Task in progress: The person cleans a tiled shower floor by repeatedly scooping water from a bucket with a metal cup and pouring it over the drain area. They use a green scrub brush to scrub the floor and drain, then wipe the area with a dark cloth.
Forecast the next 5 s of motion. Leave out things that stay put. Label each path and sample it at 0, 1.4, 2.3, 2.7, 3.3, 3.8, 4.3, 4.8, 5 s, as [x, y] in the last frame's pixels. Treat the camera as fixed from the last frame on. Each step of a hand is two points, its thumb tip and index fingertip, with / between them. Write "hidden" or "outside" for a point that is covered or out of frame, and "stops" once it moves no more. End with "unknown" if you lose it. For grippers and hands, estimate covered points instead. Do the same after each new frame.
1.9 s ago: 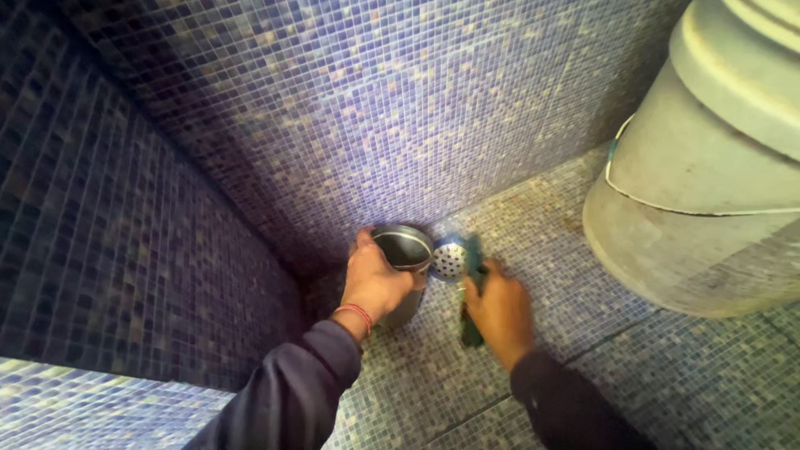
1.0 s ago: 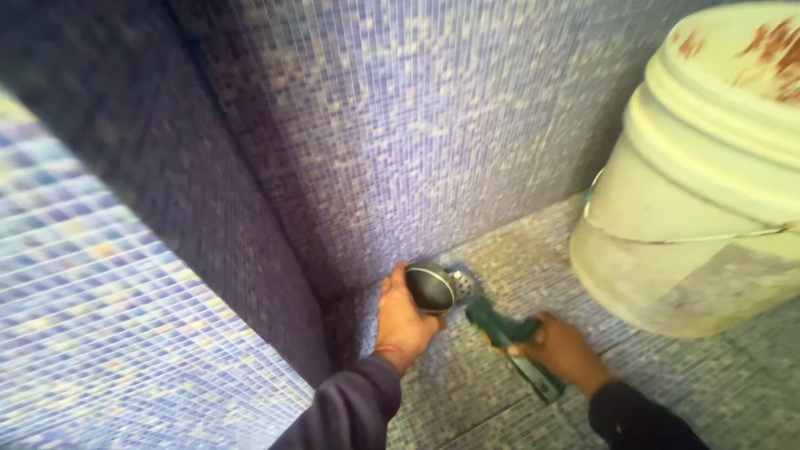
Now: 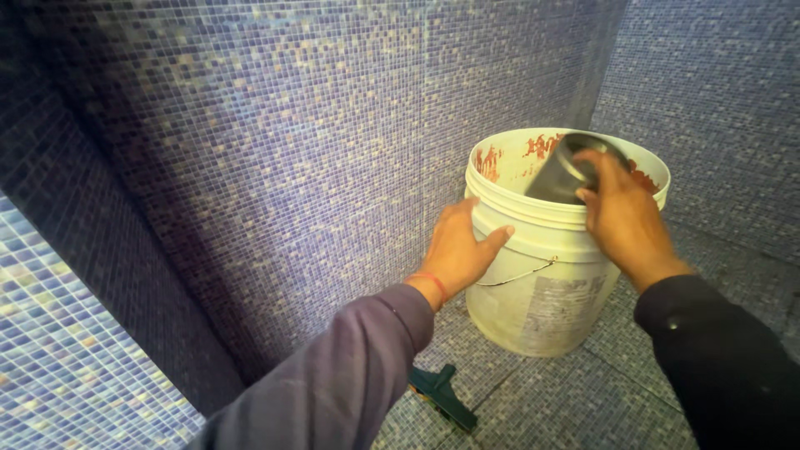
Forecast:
metal cup: [572, 172] [571, 229] [534, 354] [530, 370] [528, 302] [606, 231] [603, 175] [479, 159] [411, 197]
white bucket with red stains: [560, 244] [572, 265] [612, 309] [619, 312] [636, 321] [598, 284] [571, 275] [445, 307] [445, 307]
left hand: [508, 230]/[473, 196] [517, 234]/[495, 218] [472, 331]/[462, 267] [473, 336]/[465, 271] [481, 331]/[471, 266] [527, 247]/[518, 226] [526, 221]/[504, 212] [506, 212]/[449, 155] [451, 232]/[382, 178]
right hand: [579, 191]/[581, 154] [573, 249]/[578, 235] [553, 364]/[538, 342] [540, 368]/[531, 351] [536, 303]/[544, 295] [619, 221]/[631, 210] [617, 167]/[631, 146] [492, 151]/[501, 125] [427, 203]/[424, 183]

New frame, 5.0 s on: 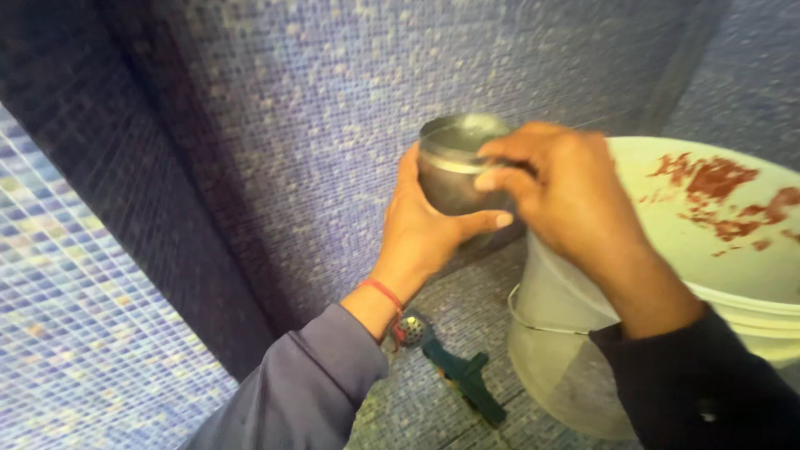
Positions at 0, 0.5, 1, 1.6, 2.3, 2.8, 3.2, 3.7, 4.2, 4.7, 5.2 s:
metal cup: [462, 166] [363, 284] [351, 330] [358, 327] [365, 324] [363, 324] [363, 324] [351, 315] [338, 303] [370, 314] [401, 319]
green squeegee-style scrub brush: [464, 379] [464, 379] [422, 330] [403, 327] [408, 326] [407, 327] [401, 327] [343, 422] [367, 357] [443, 296] [477, 289]
left hand: [506, 219]/[429, 136] [389, 306]/[344, 261] [367, 357]/[337, 311] [369, 357]/[344, 308] [375, 357]/[347, 304] [374, 360]/[348, 304] [372, 360]/[345, 303] [367, 345]/[334, 296] [356, 330]/[316, 285] [392, 334]/[356, 288] [421, 344]/[386, 288]
right hand: [482, 178]/[484, 149] [414, 289]/[430, 233] [427, 346]/[435, 315] [415, 339]/[414, 318] [420, 340]/[414, 323] [415, 338]/[414, 322] [416, 340]/[410, 325] [345, 445]/[345, 418] [360, 359]/[373, 347] [442, 291]/[460, 274] [484, 305]/[496, 279]

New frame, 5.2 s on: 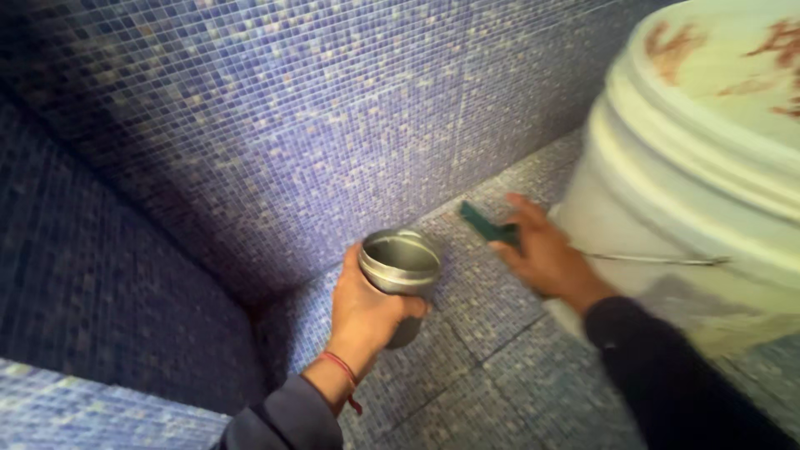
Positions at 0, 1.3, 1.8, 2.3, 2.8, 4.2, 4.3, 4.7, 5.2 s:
metal cup: [400, 278] [352, 273] [353, 291] [353, 286] [324, 284] [349, 277] [354, 279] stops
green squeegee-style scrub brush: [490, 229] [426, 293] [405, 308] [405, 287] [395, 320] [511, 233] [481, 233] [417, 271] [408, 286]
left hand: [429, 305]/[377, 241] [366, 309]/[329, 261] [365, 331]/[324, 270] [361, 331]/[321, 271] [349, 297]/[300, 259] [367, 312]/[328, 258] [368, 315]/[329, 261] [363, 322]/[324, 263] [362, 326]/[328, 269]
right hand: [499, 246]/[510, 214] [441, 303]/[420, 282] [423, 308]/[412, 294] [419, 298]/[421, 286] [385, 323]/[403, 320] [518, 244]/[518, 239] [496, 246]/[492, 235] [441, 272]/[421, 263] [429, 290]/[414, 279]

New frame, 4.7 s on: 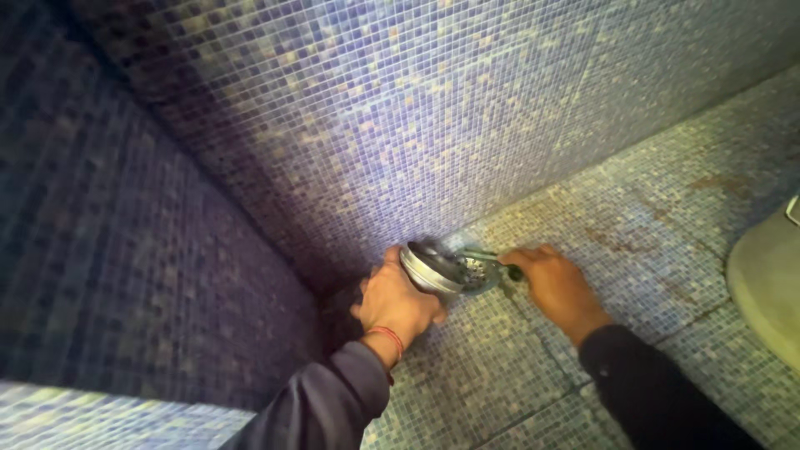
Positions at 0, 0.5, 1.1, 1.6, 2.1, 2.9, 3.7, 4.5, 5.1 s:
metal cup: [429, 271] [429, 273] [425, 272] [431, 276] [432, 278] [438, 275] [433, 268] [433, 266] [395, 246]
green squeegee-style scrub brush: [498, 264] [487, 281] [481, 280] [485, 274] [485, 274] [496, 282] [481, 270] [502, 270] [464, 310]
left hand: [441, 318]/[399, 248] [440, 321]/[403, 256] [437, 319]/[399, 254] [440, 324]/[407, 258] [438, 326]/[409, 257] [444, 323]/[415, 252] [438, 303]/[414, 248] [437, 300]/[413, 239] [423, 281]/[363, 221]
right hand: [526, 267]/[502, 256] [511, 286]/[494, 272] [503, 289]/[491, 267] [505, 289]/[494, 269] [507, 286]/[495, 268] [510, 287]/[504, 271] [499, 280]/[496, 262] [515, 286]/[515, 265] [453, 306]/[471, 286]

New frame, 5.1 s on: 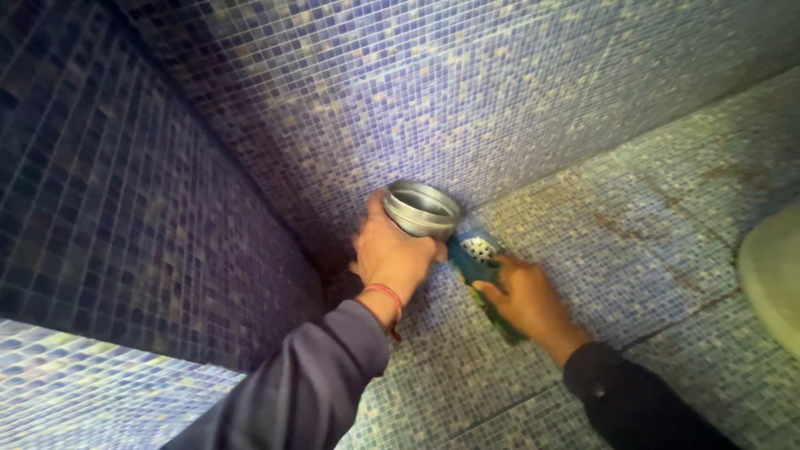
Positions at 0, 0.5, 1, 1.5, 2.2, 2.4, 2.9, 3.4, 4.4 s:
metal cup: [419, 216] [415, 207] [441, 226] [436, 235] [449, 238] [438, 237] [452, 243] [457, 249] [451, 250]
green squeegee-style scrub brush: [482, 285] [448, 299] [631, 229] [528, 234] [598, 253] stops
left hand: [444, 253]/[387, 190] [438, 246]/[382, 180] [454, 273]/[417, 199] [453, 273]/[413, 207] [462, 272]/[425, 212] [453, 267]/[417, 215] [464, 282]/[433, 221] [460, 287]/[440, 227] [458, 282]/[436, 220]
right hand: [470, 281]/[489, 264] [431, 277]/[444, 264] [633, 245]/[641, 234] [537, 243]/[523, 222] [470, 290]/[474, 264] [468, 285]/[470, 247] [463, 290]/[476, 272] [477, 291]/[480, 269] [461, 344]/[463, 302]

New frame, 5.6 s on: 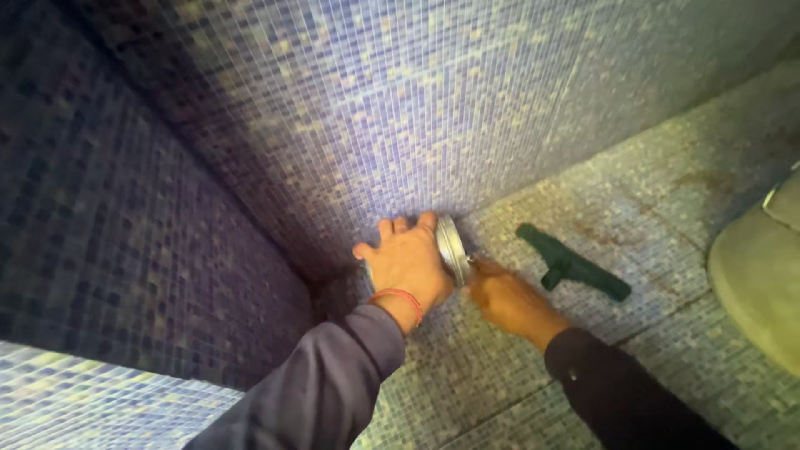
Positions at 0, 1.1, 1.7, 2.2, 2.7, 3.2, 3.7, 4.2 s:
metal cup: [440, 252] [452, 189] outside outside outside outside hidden hidden
white bucket with red stains: [760, 269] [760, 269] [760, 269] outside outside outside outside outside
left hand: [452, 285]/[431, 225] [445, 180]/[449, 138] outside outside outside outside outside outside
right hand: [465, 292]/[468, 282] [494, 221]/[479, 154] outside outside outside outside outside outside

